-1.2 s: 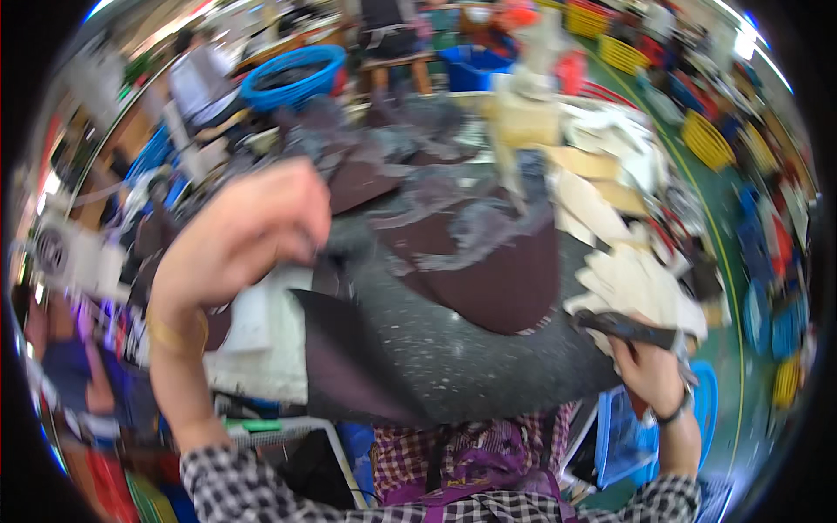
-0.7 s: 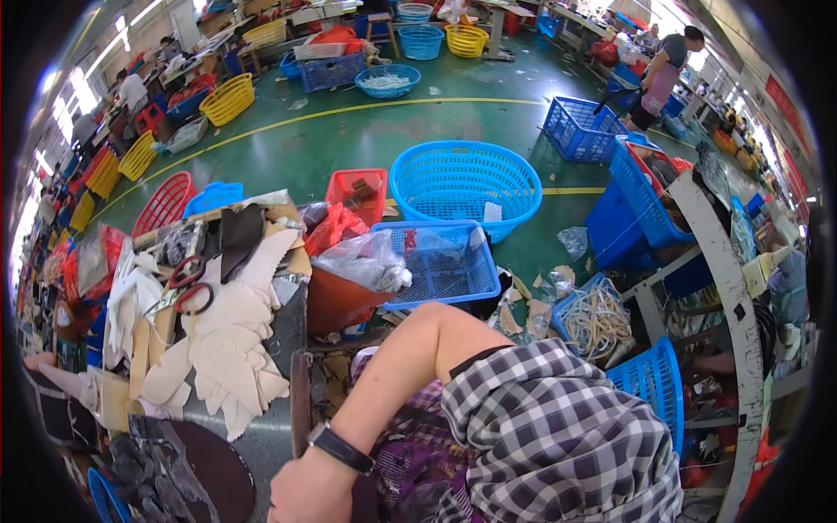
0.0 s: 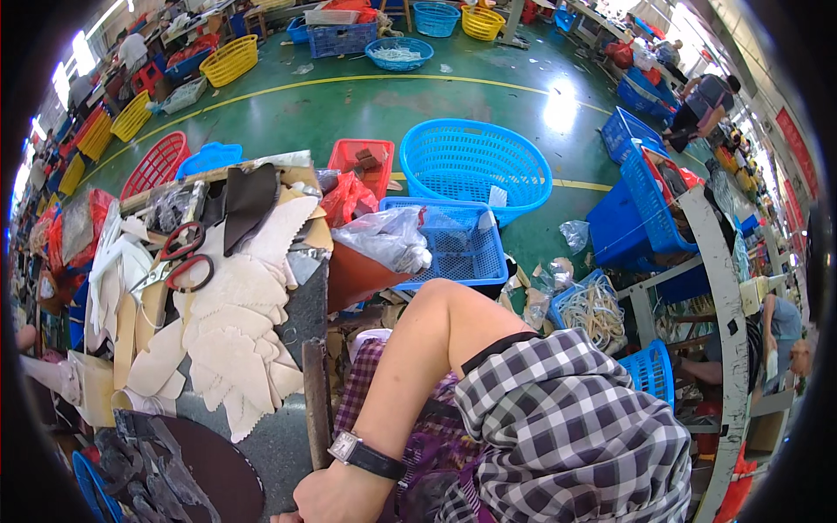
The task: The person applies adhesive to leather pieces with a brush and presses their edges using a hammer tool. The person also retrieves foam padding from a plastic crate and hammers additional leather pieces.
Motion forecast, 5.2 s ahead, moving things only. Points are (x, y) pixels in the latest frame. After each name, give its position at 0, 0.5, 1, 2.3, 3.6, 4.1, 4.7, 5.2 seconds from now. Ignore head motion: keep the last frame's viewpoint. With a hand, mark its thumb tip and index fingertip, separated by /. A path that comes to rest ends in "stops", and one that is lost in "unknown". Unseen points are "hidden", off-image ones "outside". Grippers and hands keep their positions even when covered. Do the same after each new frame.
dark metal cobbler's hammer: (316, 408) (373, 514) (337, 497) (332, 499) (319, 477) (326, 499) (306, 485) (305, 474)
dark brown leather shoe piece: hidden outside outside (351, 517) (343, 501) (350, 514) (344, 512) (343, 514)
left hand: (318, 516)/(303, 504) (332, 517)/(321, 509) (330, 516)/(319, 508) outside/(329, 517) (343, 516)/(326, 507) outside/(335, 522) (336, 522)/(325, 520) (328, 521)/(316, 514)
right hand: outside (371, 515)/(355, 510) (345, 499)/(319, 497) (343, 503)/(310, 499) (330, 484)/(305, 483) (328, 493)/(307, 498) (326, 492)/(299, 493) (313, 482)/(297, 485)

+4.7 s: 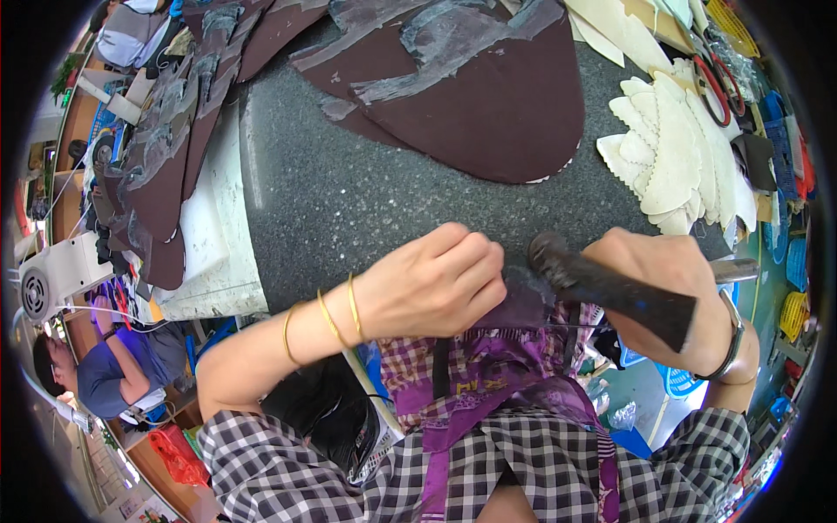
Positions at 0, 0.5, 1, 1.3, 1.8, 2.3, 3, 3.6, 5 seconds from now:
dark metal cobbler's hammer: (620, 292) (624, 283) (609, 264) (580, 302) (581, 279) (580, 260) (564, 301) (610, 238) (674, 188)
dark brown leather shoe piece: (513, 303) (515, 307) (505, 301) (507, 309) (495, 301) (510, 299) (502, 322) (523, 304) (455, 367)
left hand: (476, 285)/(482, 272) (480, 275)/(494, 261) (472, 281)/(482, 264) (480, 282)/(485, 268) (474, 284)/(476, 264) (474, 293)/(484, 273) (478, 308)/(484, 290) (497, 291)/(497, 255) (418, 313)/(425, 279)
right hand: (600, 312)/(604, 280) (599, 285)/(596, 263) (595, 273)/(586, 244) (566, 293)/(569, 262) (572, 295)/(566, 259) (573, 282)/(557, 245) (569, 294)/(560, 268) (595, 259)/(598, 244) (647, 206)/(639, 190)

